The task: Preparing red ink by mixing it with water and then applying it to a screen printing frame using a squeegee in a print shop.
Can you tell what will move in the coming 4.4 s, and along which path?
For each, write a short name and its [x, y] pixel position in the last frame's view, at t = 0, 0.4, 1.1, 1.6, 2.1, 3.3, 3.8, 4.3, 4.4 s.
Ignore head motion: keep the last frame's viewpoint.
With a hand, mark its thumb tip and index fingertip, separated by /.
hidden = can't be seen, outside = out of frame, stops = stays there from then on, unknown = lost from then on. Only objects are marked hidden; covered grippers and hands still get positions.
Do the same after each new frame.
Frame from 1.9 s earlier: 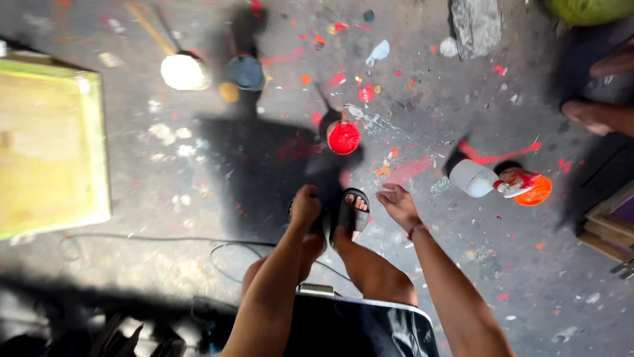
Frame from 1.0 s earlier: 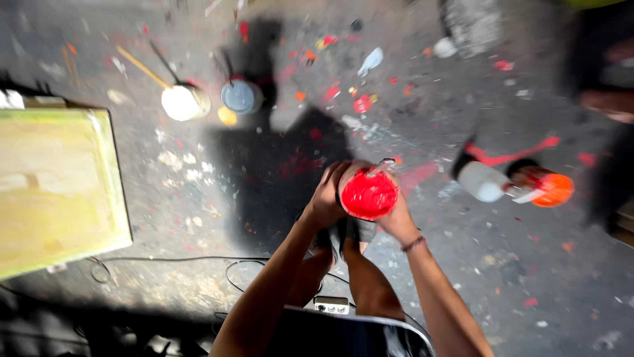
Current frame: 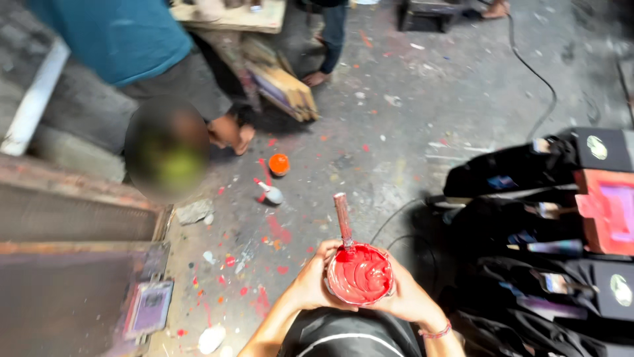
plastic cup of red ink: [360, 275] [458, 243] [487, 237] [484, 238] [485, 240] [490, 216] [485, 215] [483, 218] [480, 221]
ink-coated stirring stick: [344, 223] [437, 182] [625, 143] outside outside [594, 241] [577, 252] [557, 267] [554, 267]
left hand: [357, 310]/[344, 244] [440, 281]/[448, 230] [447, 266]/[483, 227] [434, 271]/[477, 230] [441, 273]/[473, 227] [461, 255]/[471, 201] [455, 254]/[465, 198] [450, 256]/[464, 200] [446, 259]/[463, 202]
right hand: [359, 306]/[363, 251] [442, 278]/[453, 231] [537, 156]/[523, 162] outside/[626, 254] outside outside outside outside outside

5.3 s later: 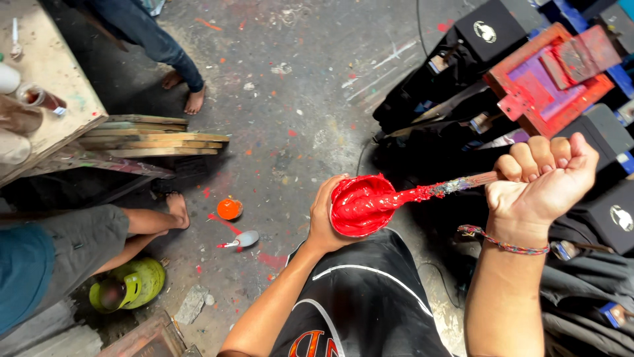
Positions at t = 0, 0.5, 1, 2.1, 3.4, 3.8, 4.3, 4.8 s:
plastic cup of red ink: [362, 206] [333, 118] outside outside outside outside outside outside
ink-coated stirring stick: [446, 187] [404, 94] outside outside outside outside outside outside
left hand: [373, 235]/[344, 178] [342, 144]/[313, 96] outside outside outside outside outside outside
right hand: [574, 139]/[560, 173] [506, 18]/[499, 51] outside outside outside outside outside outside

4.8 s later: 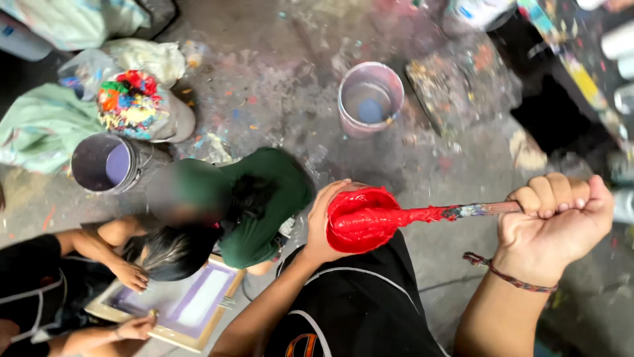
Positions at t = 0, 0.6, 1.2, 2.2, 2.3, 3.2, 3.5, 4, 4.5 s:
plastic cup of red ink: [363, 219] [288, 82] outside outside outside [132, 50] [128, 49] [137, 48] [138, 50]
ink-coated stirring stick: [450, 212] [349, 27] outside outside outside [154, 80] [159, 74] [141, 66] [171, 75]
left hand: [371, 241]/[346, 185] [309, 95]/[261, 71] outside outside outside [140, 45]/[121, 66] [136, 43]/[117, 64] [144, 42]/[126, 63] [145, 41]/[129, 65]
right hand: [591, 179]/[573, 212] outside outside outside outside [178, 75]/[168, 75] [179, 61]/[180, 63] [162, 65]/[159, 64] [189, 68]/[186, 67]

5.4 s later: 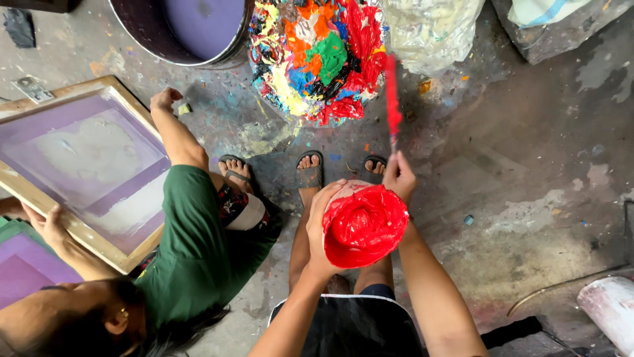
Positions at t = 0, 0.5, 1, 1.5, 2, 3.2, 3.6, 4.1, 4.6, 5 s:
plastic cup of red ink: [364, 224] [358, 228] [356, 226] [359, 233] [356, 236] [414, 256] [407, 237] [384, 233] [366, 227] [355, 223]
ink-coated stirring stick: [393, 119] [387, 54] [404, 120] [379, 129] [516, 291] [513, 284] [557, 259] [411, 42] [458, 116] [502, 256]
left hand: [380, 242]/[336, 185] [373, 244]/[332, 191] [367, 236]/[329, 189] [367, 241]/[328, 194] [351, 250]/[327, 190] [405, 300]/[406, 206] [403, 280]/[397, 195] [386, 271]/[366, 194] [367, 265]/[345, 188] [354, 254]/[336, 183]
right hand: [393, 151]/[396, 144] [384, 91]/[385, 85] [389, 160]/[394, 154] [386, 167]/[385, 163] outside/[612, 306] outside/[600, 289] outside/[626, 254] [426, 113]/[427, 85] [481, 178]/[481, 153] [602, 259]/[586, 217]

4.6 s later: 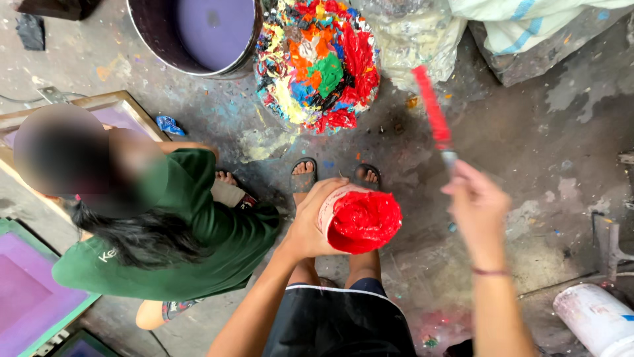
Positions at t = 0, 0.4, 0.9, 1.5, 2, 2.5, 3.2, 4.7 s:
plastic cup of red ink: [361, 219] [351, 215] [356, 227] [374, 233] [378, 224] [364, 210] [363, 210] [384, 194]
ink-coated stirring stick: [439, 129] [471, 242] [444, 243] [464, 246] [451, 250] [482, 183] [388, 120] [486, 222]
left hand: [360, 251]/[344, 185] [350, 241]/[335, 181] [354, 251]/[341, 193] [369, 248]/[353, 196] [378, 238]/[358, 188] [371, 237]/[344, 179] [374, 232]/[343, 178] [377, 218]/[362, 155]
right hand: [457, 182]/[457, 160] [545, 243]/[532, 209] [524, 266]/[494, 241] [522, 269]/[497, 251] [520, 270]/[496, 246] [526, 225]/[522, 199] [393, 170]/[396, 148] [556, 255]/[538, 229]

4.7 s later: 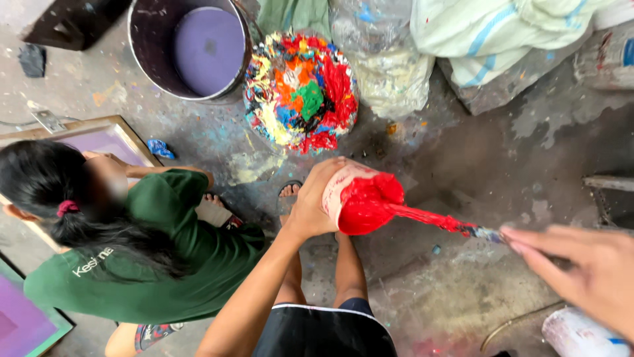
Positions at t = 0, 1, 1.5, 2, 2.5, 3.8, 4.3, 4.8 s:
plastic cup of red ink: [363, 201] [366, 198] [327, 209] [312, 230] outside outside outside outside
ink-coated stirring stick: [456, 226] [466, 233] [421, 101] [382, 124] outside hidden hidden hidden
left hand: [357, 224]/[343, 166] [370, 231]/[340, 163] [340, 236]/[302, 178] [329, 261]/[285, 195] outside/[294, 326] unknown
right hand: [517, 253]/[500, 230] [539, 259]/[518, 239] [443, 160]/[446, 136] [393, 170]/[396, 152] outside unknown

